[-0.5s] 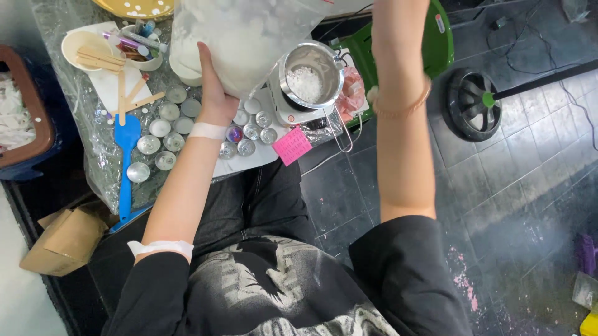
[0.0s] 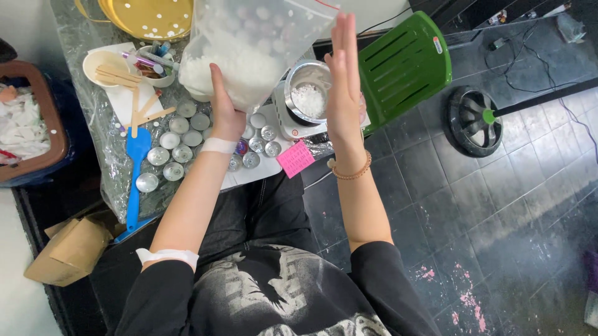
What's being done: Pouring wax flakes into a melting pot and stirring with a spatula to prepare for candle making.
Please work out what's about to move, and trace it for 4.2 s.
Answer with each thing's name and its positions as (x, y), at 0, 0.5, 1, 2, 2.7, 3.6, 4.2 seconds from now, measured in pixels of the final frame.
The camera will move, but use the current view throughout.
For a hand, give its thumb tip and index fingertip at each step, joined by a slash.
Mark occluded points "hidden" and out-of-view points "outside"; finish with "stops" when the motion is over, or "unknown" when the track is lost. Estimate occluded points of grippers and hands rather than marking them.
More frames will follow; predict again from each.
clear zip bag of white wax flakes: (248, 51) (253, 49) (253, 41) (234, 51) (243, 51) outside outside
left hand: (210, 67)/(230, 58) (213, 68)/(231, 60) (196, 79)/(210, 67) outside outside outside outside
right hand: (335, 59)/(342, 25) (330, 47)/(339, 12) outside (264, 11)/outside outside outside outside

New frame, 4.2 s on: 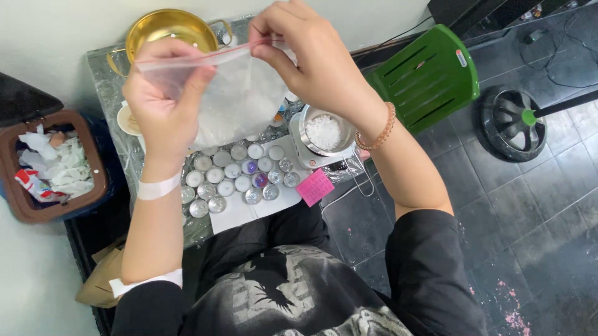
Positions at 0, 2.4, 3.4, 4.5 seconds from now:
clear zip bag of white wax flakes: (229, 98) outside hidden hidden
blue silicone spatula: hidden hidden (142, 203) (141, 167)
left hand: (214, 67)/(183, 46) outside (152, 216)/(141, 207) (329, 155)/(338, 145)
right hand: (259, 54)/(266, 44) (309, 66)/(300, 26) (255, 208)/(252, 204) (329, 144)/(336, 139)

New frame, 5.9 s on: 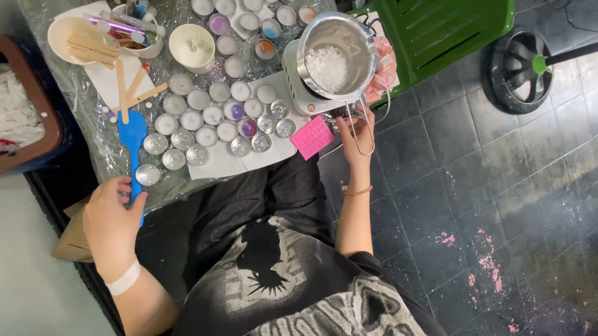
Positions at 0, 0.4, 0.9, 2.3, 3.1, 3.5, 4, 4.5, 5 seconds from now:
blue silicone spatula: (135, 164) (127, 159) (113, 169) (446, 129) (366, 100) (362, 102) (370, 98) (367, 104) (383, 102)
steel melting pot with wire handle: (336, 56) (336, 56) (336, 56) (336, 56) (336, 56) (330, 74) (332, 84) stops
left hand: (145, 196)/(129, 182) (129, 196)/(118, 188) (113, 210)/(101, 200) (326, 180)/(321, 158) (333, 150)/(345, 148) (331, 146)/(343, 149) (309, 140)/(329, 158) (309, 140)/(328, 158) (304, 139)/(320, 161)
right hand: (339, 119)/(349, 114) (347, 119)/(354, 113) (357, 117)/(350, 117) (413, 147)/(403, 137) (381, 107)/(392, 105) (379, 106)/(381, 103) (402, 102)/(397, 100) (398, 103)/(391, 103) (412, 98)/(403, 97)

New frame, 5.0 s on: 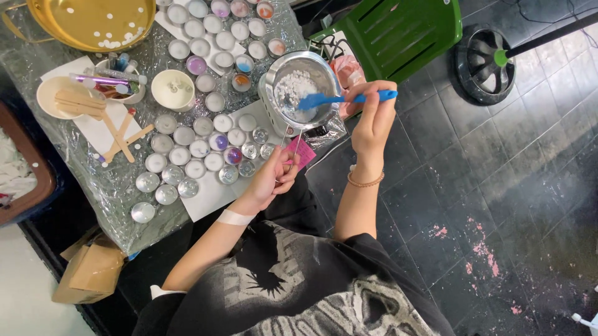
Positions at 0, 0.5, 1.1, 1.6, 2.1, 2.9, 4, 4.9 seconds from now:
blue silicone spatula: (344, 99) (320, 102) (337, 102) (330, 111) (354, 99) (348, 105) (336, 115) (349, 83)
steel melting pot with wire handle: (302, 89) (301, 88) (311, 91) (328, 96) (333, 97) (325, 102) (285, 114) (299, 99)
left hand: (276, 146)/(296, 165) (274, 144)/(293, 164) (269, 145)/(286, 157) (287, 156)/(277, 129) (288, 157)/(279, 129) (278, 148)/(304, 151) (282, 149)/(305, 150) (290, 145)/(316, 146)
right hand: (368, 91)/(360, 92) (350, 97)/(343, 97) (367, 103)/(362, 103) (357, 108)/(353, 111) (374, 98)/(368, 100) (374, 98)/(369, 103) (368, 91)/(361, 98) (377, 61)/(371, 67)

